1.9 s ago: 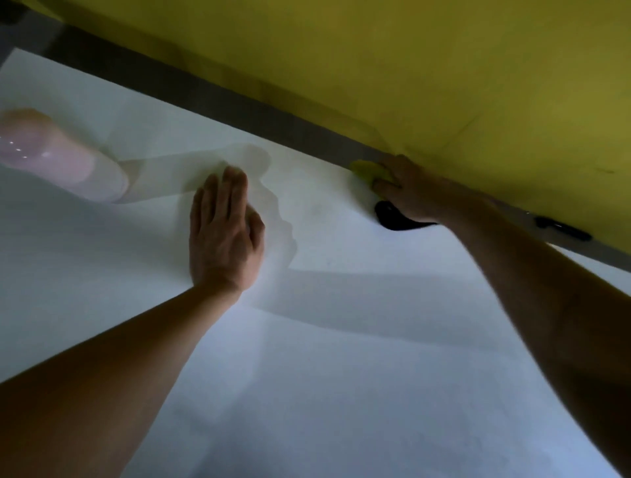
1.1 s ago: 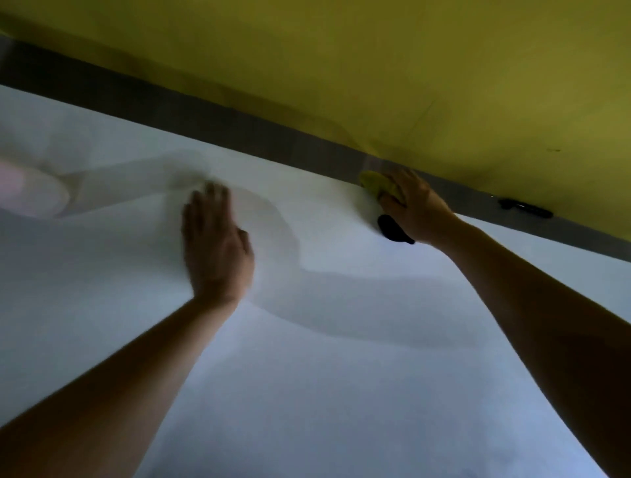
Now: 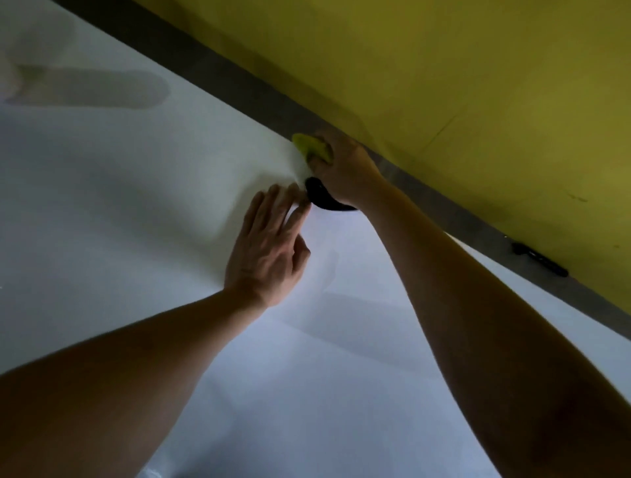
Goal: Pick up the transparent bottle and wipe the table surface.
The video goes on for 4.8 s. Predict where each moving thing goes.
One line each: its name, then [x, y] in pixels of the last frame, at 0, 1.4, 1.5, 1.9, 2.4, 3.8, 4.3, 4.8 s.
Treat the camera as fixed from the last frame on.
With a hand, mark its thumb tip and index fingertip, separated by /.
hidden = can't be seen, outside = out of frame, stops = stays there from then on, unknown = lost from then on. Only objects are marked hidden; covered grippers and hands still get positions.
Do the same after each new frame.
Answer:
yellow cloth with black trim: [318, 168] [402, 218] [361, 194] [475, 259] [404, 220] [601, 336] [509, 282] outside
left hand: [298, 236]/[300, 196] [299, 235]/[301, 192] [298, 234]/[301, 193] [296, 235]/[299, 194] [300, 237]/[300, 197] [506, 358]/[512, 316] [513, 364]/[513, 318] [540, 379]/[537, 335]
right hand: [310, 156]/[312, 146] [399, 206]/[395, 191] [360, 182]/[360, 170] [474, 250]/[475, 236] [400, 212]/[405, 196] [600, 330]/[591, 304] [519, 278]/[513, 251] outside

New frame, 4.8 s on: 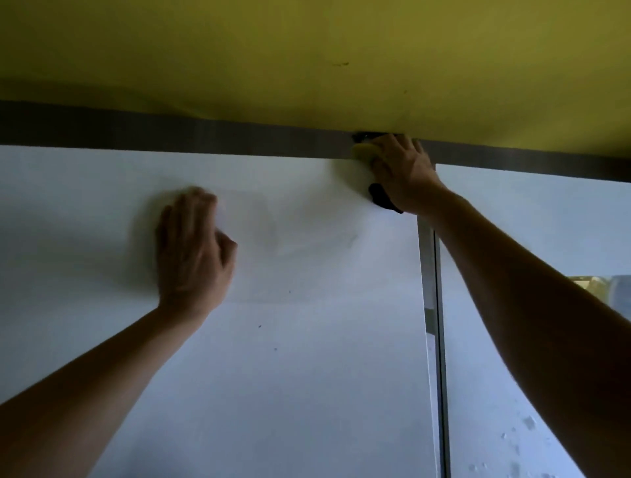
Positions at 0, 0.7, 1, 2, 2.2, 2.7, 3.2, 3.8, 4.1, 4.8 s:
yellow cloth with black trim: [378, 171] [393, 166] [309, 167] [412, 275] [415, 319] [408, 443] outside [612, 413] [560, 425] [620, 408]
left hand: [220, 232]/[208, 196] [297, 248]/[292, 209] [300, 249]/[291, 209] [296, 276]/[298, 238] [292, 335]/[303, 299] [313, 445]/[320, 398] outside/[414, 456] outside/[449, 409] outside/[450, 405] outside/[447, 404]
right hand: [374, 159]/[375, 148] [395, 157]/[393, 148] [295, 154]/[301, 137] [392, 288]/[409, 252] [392, 340]/[405, 293] [400, 465]/[417, 415] outside [600, 417]/[619, 383] [540, 439]/[555, 393] [596, 406]/outside

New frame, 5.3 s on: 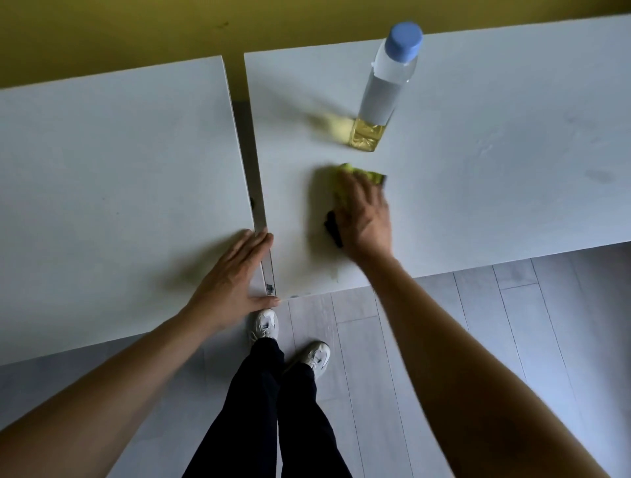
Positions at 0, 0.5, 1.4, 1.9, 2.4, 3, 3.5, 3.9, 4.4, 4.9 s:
yellow cloth with black trim: [353, 195] [303, 198] [396, 179] [407, 116] [371, 115] [277, 117] [372, 66] [285, 63] [373, 83] [368, 125]
transparent bottle with blue cap: [383, 93] [383, 93] [387, 84] [322, 137] [334, 160] stops
left hand: [278, 300]/[266, 233] [282, 299]/[269, 232] [392, 134]/[364, 84] [335, 173]/[313, 166] [299, 205]/[290, 171] [285, 183]/[288, 170] [296, 148]/[293, 129] [294, 147]/[292, 126] [290, 147]/[292, 132] [334, 217]/[312, 193]
right hand: [338, 208]/[347, 173] [286, 216]/[289, 179] [382, 186]/[398, 159] [393, 122]/[408, 95] [360, 127]/[363, 93] [276, 133]/[263, 100] [357, 74]/[369, 47] [279, 76]/[273, 46] [365, 95]/[369, 65] [353, 138]/[363, 104]

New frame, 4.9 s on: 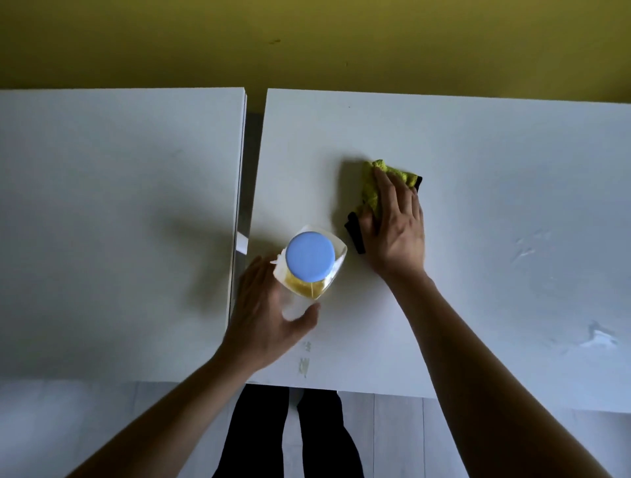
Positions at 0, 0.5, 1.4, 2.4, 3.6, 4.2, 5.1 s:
yellow cloth with black trim: [385, 197] [416, 235] [538, 241] [403, 321] [520, 261] [428, 206] [447, 165]
transparent bottle with blue cap: [310, 264] [373, 153] [373, 141] stops
left hand: [314, 306]/[299, 268] [383, 199]/[350, 188] [368, 257]/[377, 225] [362, 251]/[373, 225] [384, 275]/[386, 241] [382, 273]/[378, 238] [381, 274]/[384, 243]
right hand: [364, 208]/[384, 172] [397, 247]/[420, 213] [510, 248]/[535, 218] [379, 339]/[403, 298] [499, 276]/[524, 236] [410, 223]/[423, 183] [431, 182]/[441, 143]

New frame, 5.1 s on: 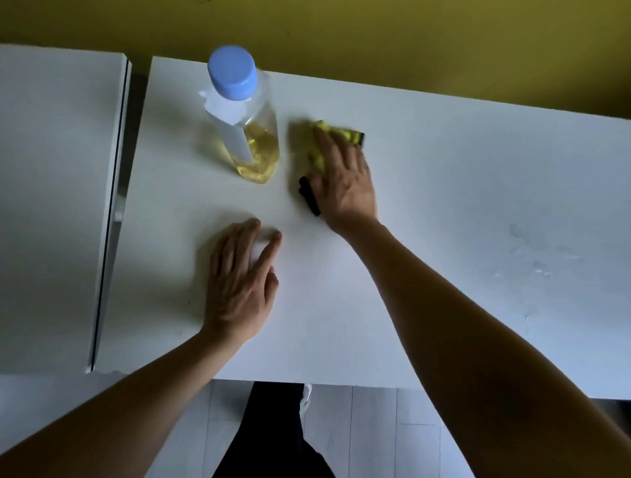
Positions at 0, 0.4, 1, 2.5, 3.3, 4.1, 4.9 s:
yellow cloth with black trim: [332, 156] [441, 133] [414, 100] [463, 135] [467, 169] [483, 229] [456, 294]
left hand: [262, 264]/[268, 233] [321, 228]/[324, 190] [321, 228]/[323, 192] [404, 230]/[406, 197] [406, 227]/[405, 195] [400, 224]/[397, 197] [400, 226]/[398, 200]
right hand: [315, 173]/[328, 133] [426, 135]/[453, 113] [400, 110]/[412, 79] [446, 155]/[456, 120] [444, 189]/[463, 150] [457, 243]/[475, 208] [432, 312]/[449, 273]

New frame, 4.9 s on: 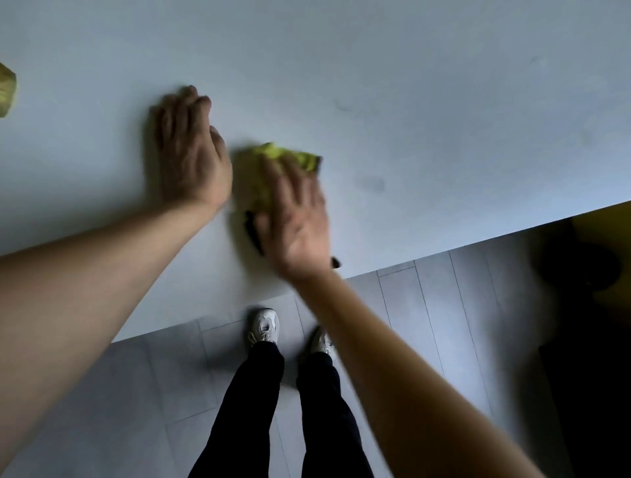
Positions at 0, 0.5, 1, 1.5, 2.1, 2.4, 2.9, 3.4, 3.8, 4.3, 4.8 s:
yellow cloth with black trim: [284, 185] [432, 186] [322, 144] [319, 203] [479, 171] [426, 195] [535, 161] [538, 134] [461, 121] [547, 84] [424, 74]
left hand: [204, 128]/[200, 102] [232, 172]/[227, 137] [247, 190]/[238, 151] [248, 190]/[238, 151] [337, 201]/[331, 170] [376, 198]/[372, 165] [403, 181]/[395, 149] [414, 181]/[410, 151] [402, 180]/[390, 145] [399, 180]/[387, 145] [396, 180]/[385, 143]
right hand: [260, 211]/[273, 165] [419, 205]/[435, 166] [297, 165]/[314, 120] [300, 225]/[307, 180] [464, 185]/[480, 149] [416, 219]/[420, 176] [519, 179]/[532, 143] [528, 153]/[533, 119] [446, 142]/[449, 102] [537, 96]/[547, 68] [412, 93]/[412, 54]

